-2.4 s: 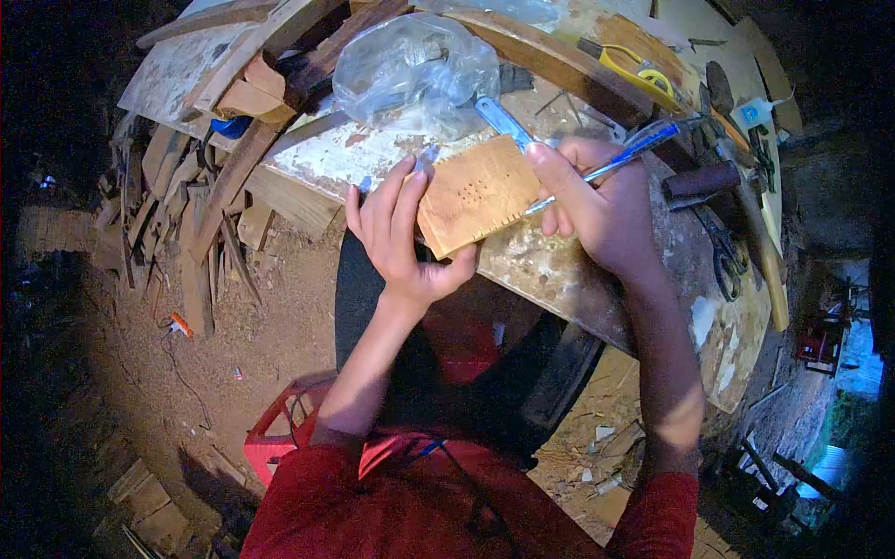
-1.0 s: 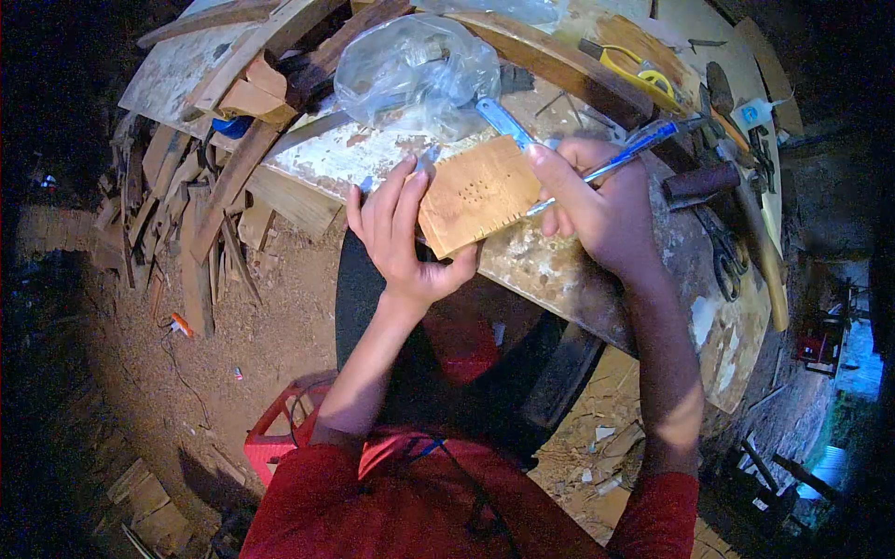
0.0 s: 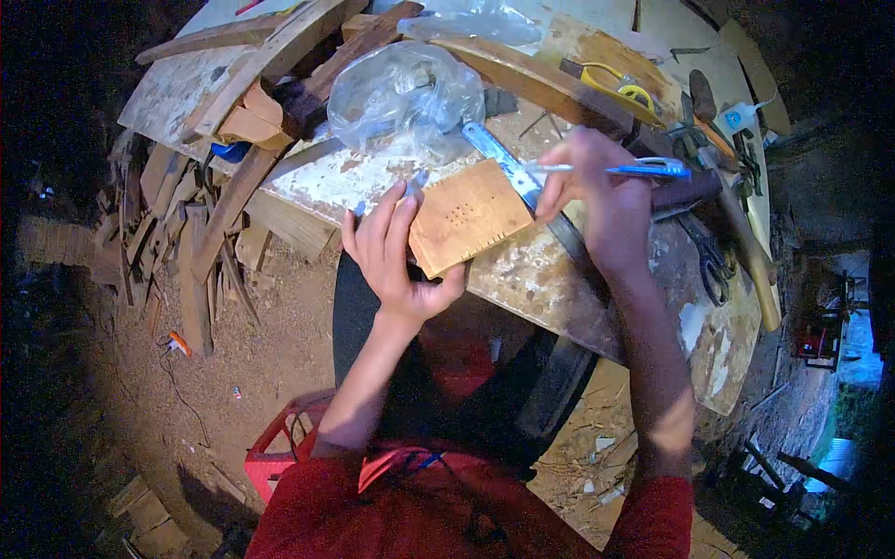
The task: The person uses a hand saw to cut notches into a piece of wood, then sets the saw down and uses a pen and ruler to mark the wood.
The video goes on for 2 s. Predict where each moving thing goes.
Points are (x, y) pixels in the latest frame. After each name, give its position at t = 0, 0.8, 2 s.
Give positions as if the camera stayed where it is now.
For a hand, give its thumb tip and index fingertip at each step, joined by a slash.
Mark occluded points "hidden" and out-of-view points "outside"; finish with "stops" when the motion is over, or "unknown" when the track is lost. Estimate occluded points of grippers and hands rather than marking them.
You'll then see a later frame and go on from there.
blue and clear ballpoint pen: (608, 169) (620, 162) (489, 165)
left hand: (465, 254)/(411, 198) (468, 261)/(413, 199) (419, 195)/(395, 145)
right hand: (572, 139)/(547, 168) (617, 129)/(584, 126) (618, 141)/(626, 110)

